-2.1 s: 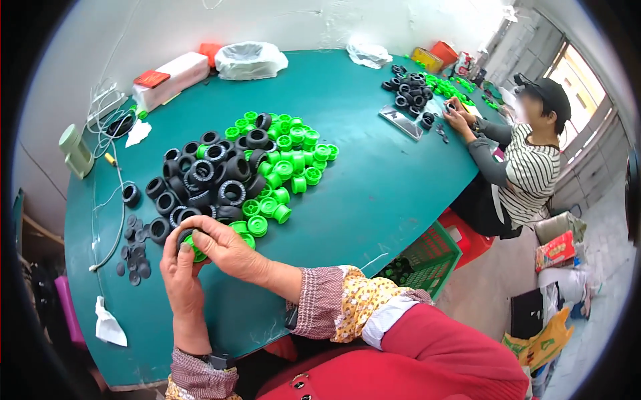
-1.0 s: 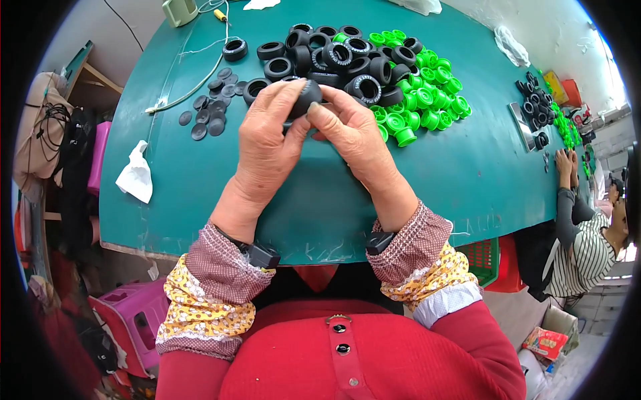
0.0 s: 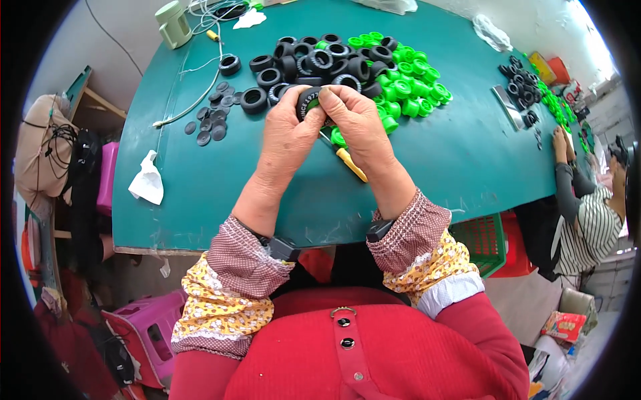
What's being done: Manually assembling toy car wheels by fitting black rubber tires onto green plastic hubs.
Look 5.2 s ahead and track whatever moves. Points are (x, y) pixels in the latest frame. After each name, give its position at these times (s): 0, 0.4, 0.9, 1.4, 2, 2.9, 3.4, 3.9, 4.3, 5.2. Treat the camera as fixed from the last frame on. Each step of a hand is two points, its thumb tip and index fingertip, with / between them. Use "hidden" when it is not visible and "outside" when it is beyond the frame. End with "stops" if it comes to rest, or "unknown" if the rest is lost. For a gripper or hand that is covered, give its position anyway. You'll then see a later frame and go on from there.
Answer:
black toy tire with green hub: (311, 104) (337, 115) (327, 150) (324, 100) (321, 101) (284, 114) (290, 118) (284, 132) (285, 122) (289, 128)
left hand: (322, 105)/(317, 92) (341, 120)/(341, 111) (343, 157)/(339, 152) (339, 112)/(341, 106) (332, 107)/(335, 109) (299, 119)/(297, 117) (309, 131)/(307, 129) (294, 141)/(297, 126) (300, 130)/(302, 117) (303, 129)/(306, 128)
right hand: (326, 92)/(316, 94) (363, 103)/(350, 109) (345, 144)/(333, 139) (340, 81)/(325, 94) (342, 87)/(323, 94) (303, 96)/(289, 113) (301, 99)/(286, 111) (298, 108)/(278, 119) (304, 105)/(288, 121) (303, 108)/(288, 123)

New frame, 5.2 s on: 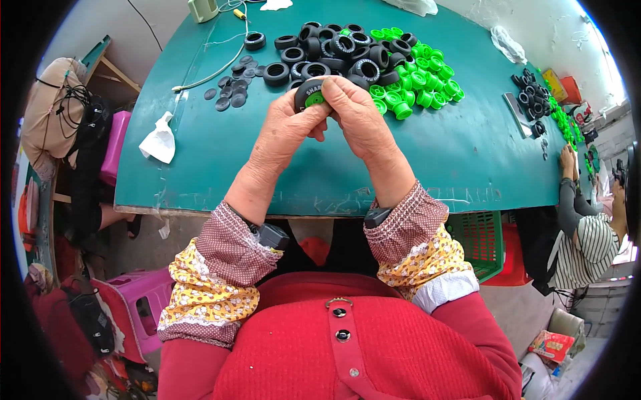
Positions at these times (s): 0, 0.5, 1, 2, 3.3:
black toy tire with green hub: (312, 97) (315, 86) (326, 99) (321, 108) (308, 120)
left hand: (326, 98)/(327, 100) (320, 95)/(325, 93) (337, 107)/(333, 95) (339, 117)/(338, 100) (295, 89)/(307, 90)
right hand: (328, 78)/(312, 92) (339, 74)/(317, 81) (342, 76)/(325, 90) (327, 88)/(318, 92) (300, 152)/(306, 95)

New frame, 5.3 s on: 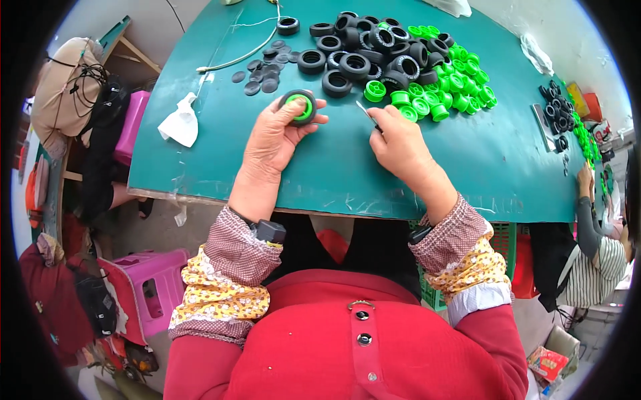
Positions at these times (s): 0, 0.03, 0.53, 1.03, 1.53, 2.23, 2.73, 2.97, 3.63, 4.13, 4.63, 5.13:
yellow-handled screwdriver: (375, 123) (372, 118) (339, 116) (316, 110) (314, 116) (312, 115) (316, 114) (318, 112) (321, 106) (317, 108) stops
left hand: (290, 96)/(305, 93) (297, 99)/(308, 94) (310, 104)/(307, 92) (312, 108)/(305, 92) (309, 111)/(303, 90) (309, 115)/(303, 92) (316, 113)/(309, 91) (317, 116)/(311, 93) (317, 107)/(308, 92) (316, 110)/(311, 93) (318, 119)/(315, 105) (317, 119)/(314, 109)
right hand: (374, 131)/(370, 112) (372, 126)/(367, 108) (329, 94)/(315, 82) (320, 113)/(312, 94) (318, 117)/(309, 97) (318, 117)/(308, 99) (317, 113)/(309, 91) (322, 115)/(313, 94) (326, 107)/(316, 94) (322, 110)/(309, 90) (321, 114)/(306, 97) (324, 115)/(312, 102)

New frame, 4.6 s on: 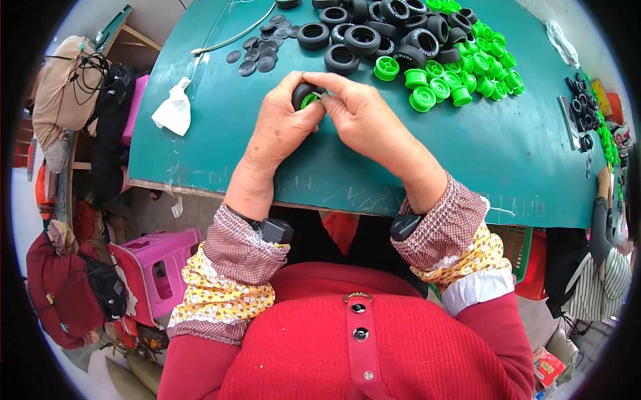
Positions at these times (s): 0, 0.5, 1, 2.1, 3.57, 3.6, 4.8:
black toy tire with green hub: (306, 97) (306, 95) (305, 95) (305, 90) (279, 87) (282, 86) (371, 44)
yellow-handled screwdriver: (319, 96) (320, 95) (320, 93) (326, 88) (424, 112) (437, 115) (513, 137)
left hand: (323, 101)/(320, 85) (322, 101)/(319, 90) (321, 98)/(318, 84) (323, 92)/(310, 69) (267, 67)/(285, 70) (268, 68)/(285, 70) (372, 50)/(377, 41)
right hand: (324, 96)/(308, 77) (327, 97)/(314, 83) (328, 95)/(317, 75) (327, 89)/(318, 68) (432, 133)/(427, 115) (447, 135)/(443, 119) (390, 35)/(378, 37)

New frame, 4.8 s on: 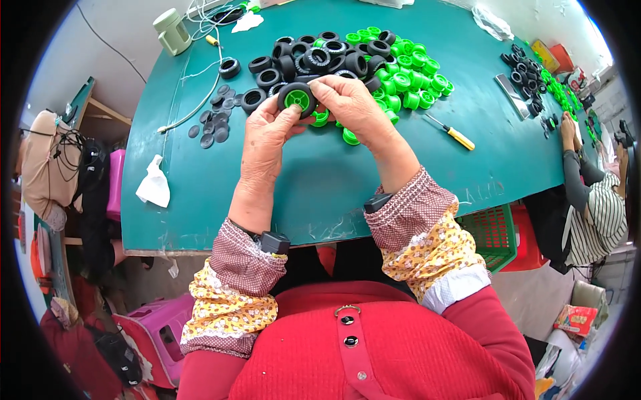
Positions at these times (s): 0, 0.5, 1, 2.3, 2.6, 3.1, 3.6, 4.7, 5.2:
black toy tire with green hub: (296, 100) (288, 109) (288, 103) (278, 133) (277, 133) (281, 136) (299, 110) (287, 110) (294, 111)
left hand: (297, 106)/(301, 95) (280, 103)/(289, 104) (267, 100)/(283, 107) (256, 102)/(284, 104) (258, 104)/(280, 108) (260, 112)/(275, 109) (270, 104)/(290, 109) (294, 113)/(301, 114) (303, 116)/(308, 113)
right hand: (310, 88)/(302, 90) (291, 105)/(291, 96) (288, 112)/(289, 94) (277, 157)/(273, 115) (278, 159)/(272, 117) (277, 156)/(272, 119) (283, 128)/(302, 92) (298, 99)/(289, 107) (309, 93)/(296, 111)

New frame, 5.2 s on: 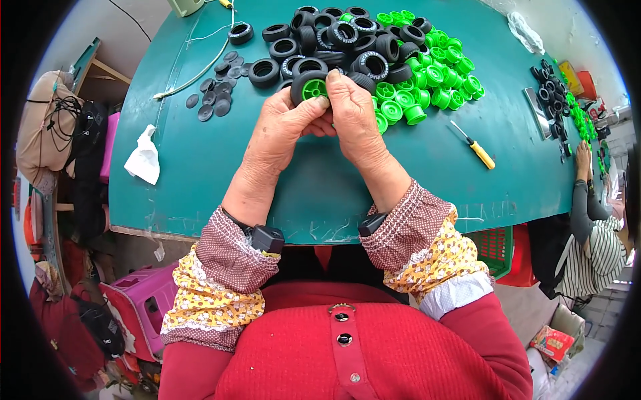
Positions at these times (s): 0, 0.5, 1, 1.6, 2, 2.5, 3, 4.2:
left hand: (323, 98)/(329, 94) (332, 101)/(331, 96) (319, 98)/(324, 95) (324, 99)/(325, 91) (326, 111)/(328, 104) (328, 101)/(322, 88) (340, 112)/(332, 94) (331, 105)/(332, 103)
right hand: (334, 72)/(315, 90) (328, 73)/(307, 84) (325, 75)/(307, 78) (325, 71)/(307, 82) (322, 76)/(304, 86) (324, 74)/(303, 78) (331, 76)/(308, 82) (336, 67)/(317, 92)

